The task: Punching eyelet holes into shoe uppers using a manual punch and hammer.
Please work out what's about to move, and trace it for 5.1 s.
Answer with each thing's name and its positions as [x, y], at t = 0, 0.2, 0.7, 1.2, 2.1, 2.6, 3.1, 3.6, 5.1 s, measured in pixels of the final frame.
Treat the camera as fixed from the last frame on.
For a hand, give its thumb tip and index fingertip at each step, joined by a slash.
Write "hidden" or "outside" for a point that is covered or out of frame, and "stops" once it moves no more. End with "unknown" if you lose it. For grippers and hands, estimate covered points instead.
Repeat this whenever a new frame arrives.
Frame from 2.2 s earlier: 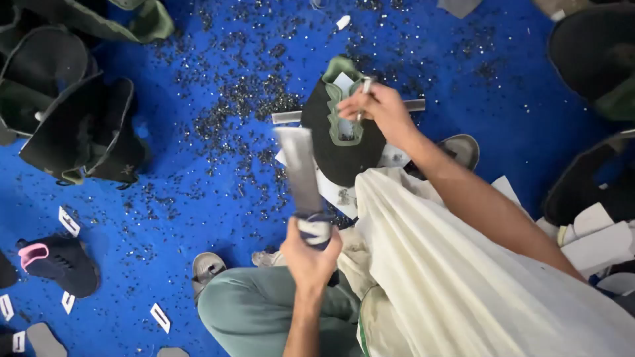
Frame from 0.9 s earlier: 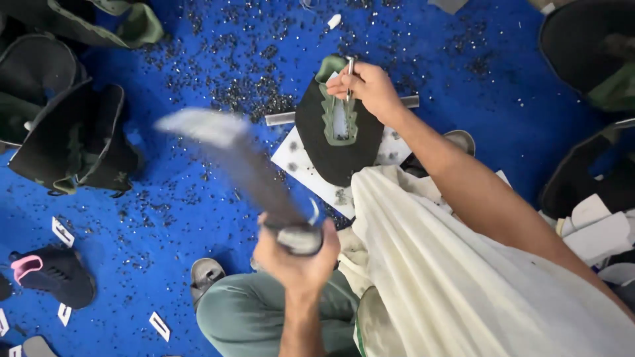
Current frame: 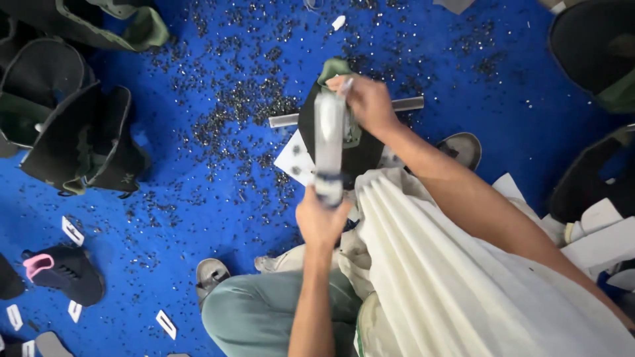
flat metal striking bar with wrapped handle: [328, 159] [301, 199] [281, 324] [270, 320] [259, 187] [283, 174] [301, 194] [297, 241] [297, 241]
steel hole punch: [345, 89] [353, 79] [325, 134] [325, 114] [331, 84] [330, 72] [342, 74] [379, 88] [372, 72]
black shoe upper with green trim: [597, 55] [597, 55] [597, 55] [597, 55] [597, 55] [597, 55] [597, 55] [597, 55] [324, 104]
left hand: [345, 198]/[326, 187] [329, 229]/[310, 225] [330, 245]/[302, 240] [319, 240]/[282, 235] [316, 218]/[288, 222] [320, 208]/[299, 207] [325, 224]/[303, 215] [286, 157]/[268, 151] [290, 110]/[286, 95]
right hand: [342, 89]/[335, 83] [347, 74]/[342, 75] [321, 137]/[314, 135] [322, 120]/[313, 119] [325, 77]/[319, 85] [326, 66]/[321, 74] [341, 70]/[332, 79] [374, 98]/[366, 88] [349, 106]/[345, 62]

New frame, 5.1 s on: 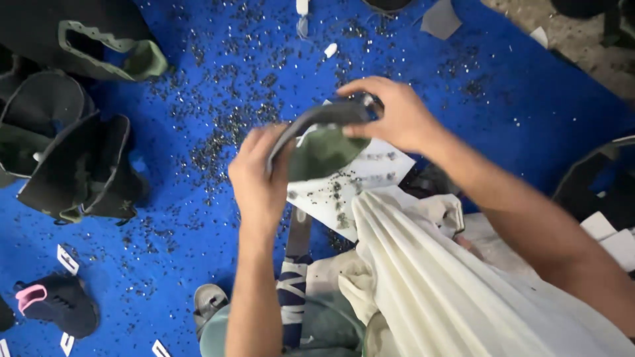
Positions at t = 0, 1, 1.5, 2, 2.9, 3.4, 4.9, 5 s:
flat metal striking bar with wrapped handle: [295, 268] [295, 268] [298, 272] [307, 254] [284, 209] [302, 195] outside [265, 346]
steel hole punch: [368, 102] [370, 131] [340, 138] [341, 160] [347, 113] [349, 102] [316, 141] [315, 145]
black shoe upper with green trim: [322, 139] [335, 148] [328, 149] stops
left hand: [288, 140]/[285, 126] [330, 239]/[319, 216] [317, 302]/[288, 271] [336, 241]/[322, 237] [328, 245]/[301, 242] [335, 240]/[313, 231] outside/[253, 338] [323, 284]/[287, 278]
right hand: [346, 135]/[342, 93] [365, 144]/[356, 137] [336, 146]/[336, 148] [337, 162]/[327, 153] [342, 109]/[334, 115] [344, 97]/[340, 106] [313, 145]/[310, 150] [315, 153]/[310, 154]

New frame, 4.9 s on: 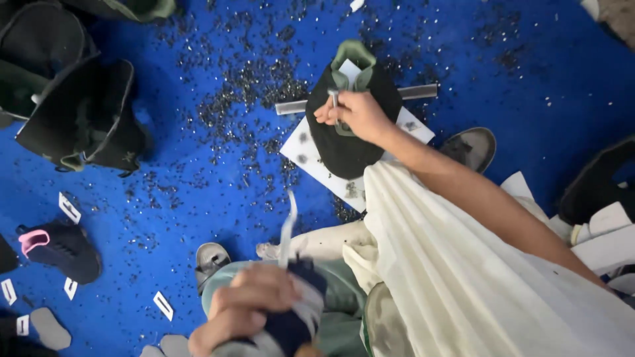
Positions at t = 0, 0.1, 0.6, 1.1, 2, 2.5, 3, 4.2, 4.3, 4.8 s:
flat metal striking bar with wrapped handle: [278, 322] [277, 304] [273, 308] [268, 311] [310, 162] [285, 212] [292, 239] [336, 244] stops
steel hole punch: [334, 105] [333, 109] [340, 96] [342, 85] [343, 66] [334, 68] [412, 67] outside outside outside
black shoe upper with green trim: [600, 180] [600, 180] [600, 180] [600, 180] [600, 180] [600, 180] [600, 180] outside outside outside
left hand: [306, 324]/[268, 294] [338, 249]/[301, 239] [332, 241]/[299, 227] [332, 250]/[284, 241] [333, 195]/[315, 187] [344, 157]/[311, 149] [299, 250]/[267, 233] [310, 197]/[301, 184] [310, 181]/[302, 166] [334, 188]/[329, 174]
right hand: [330, 108]/[327, 114] [332, 118]/[327, 119] [333, 102]/[325, 99] [336, 85]/[332, 85] [338, 65]/[335, 72] [329, 72]/[323, 65] [402, 75]/[393, 63] outside outside outside

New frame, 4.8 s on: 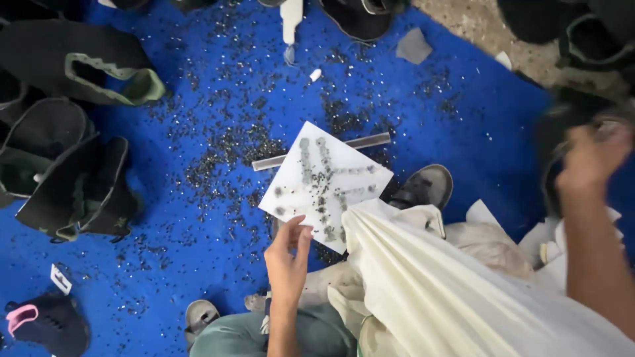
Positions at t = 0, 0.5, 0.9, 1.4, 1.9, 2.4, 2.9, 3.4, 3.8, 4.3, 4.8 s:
flat metal striking bar with wrapped handle: [275, 283] [275, 283] [275, 283] [275, 283] [266, 254] [228, 276] [277, 223] [184, 306] [133, 287] [215, 199] [246, 199]
steel hole punch: [607, 129] [361, 166] [327, 81] [326, 117] [326, 148] [320, 161] [327, 154] [320, 157] [322, 131] [323, 115] [325, 104]
black shoe upper with green trim: [585, 144] [294, 202] [289, 97] [309, 163] stops
left hand: [307, 230]/[302, 217] [275, 208]/[268, 200] [265, 130]/[272, 111] [322, 233]/[330, 203] [303, 287]/[270, 252] [311, 311]/[268, 273] [329, 259]/[309, 246] [314, 262]/[287, 256] [306, 267]/[274, 265] [307, 248]/[278, 243] [311, 235]/[293, 231]
right hand: [568, 126]/[598, 114] [346, 186]/[355, 160] [328, 92]/[310, 71] [357, 192]/[339, 173] [323, 155]/[319, 155] [320, 165]/[316, 167] [325, 165]/[319, 163] [320, 159]/[314, 161] [316, 129]/[314, 135] [320, 110]/[315, 119] [318, 108]/[316, 114]

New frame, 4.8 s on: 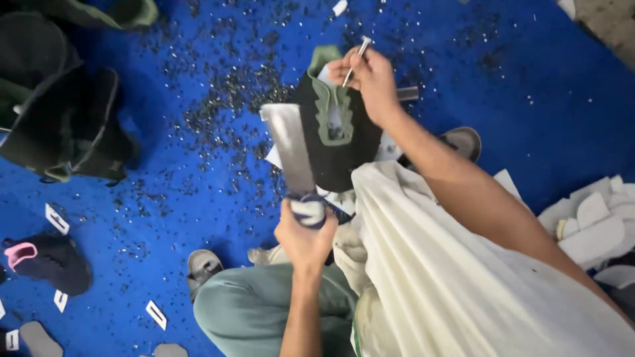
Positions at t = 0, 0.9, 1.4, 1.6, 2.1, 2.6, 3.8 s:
flat metal striking bar with wrapped handle: [296, 169] [222, 249] [297, 198] [200, 328] [236, 217] [290, 180] [291, 239]
steel hole punch: [355, 61] [320, 122] [326, 126] [323, 107] [327, 93] [330, 78] [362, 85]
left hand: [327, 206]/[308, 200] [310, 269]/[274, 259] [326, 226]/[304, 220] [309, 278]/[270, 274] [314, 245]/[276, 241] [324, 218]/[300, 217] [307, 271]/[272, 255]
right hand: [346, 66]/[343, 73] [314, 122]/[309, 125] [318, 131]/[314, 130] [317, 109]/[316, 110] [319, 85]/[312, 91] [327, 70]/[320, 79] [372, 61]/[359, 70]

